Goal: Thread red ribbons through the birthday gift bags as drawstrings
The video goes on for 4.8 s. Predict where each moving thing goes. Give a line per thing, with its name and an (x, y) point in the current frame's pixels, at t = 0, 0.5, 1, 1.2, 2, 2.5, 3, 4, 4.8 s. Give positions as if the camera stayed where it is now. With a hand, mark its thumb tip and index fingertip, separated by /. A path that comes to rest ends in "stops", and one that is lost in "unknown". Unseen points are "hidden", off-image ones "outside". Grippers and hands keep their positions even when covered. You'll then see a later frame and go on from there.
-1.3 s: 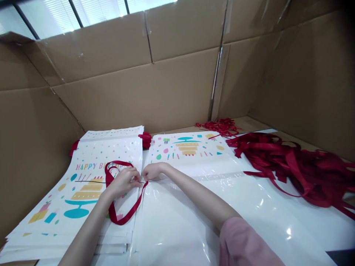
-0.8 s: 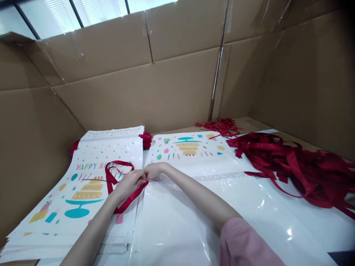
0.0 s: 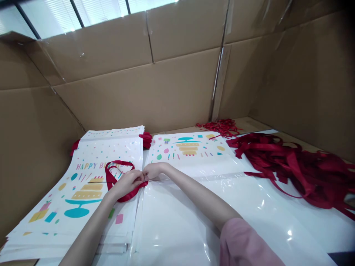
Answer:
red ribbon: (124, 198) (120, 195) (127, 188) (124, 187) (128, 186) (120, 185) (118, 187) stops
thin dark threading rod: (112, 183) (118, 181) (122, 182) (125, 182) (133, 180) (126, 179) stops
left hand: (141, 180)/(142, 183) (123, 182)/(122, 182) (135, 182)/(134, 184) (126, 182)/(122, 183) (137, 178)/(132, 181) (121, 179)/(114, 182) (116, 178)/(111, 183) (117, 174)/(111, 184) (117, 173)/(111, 184)

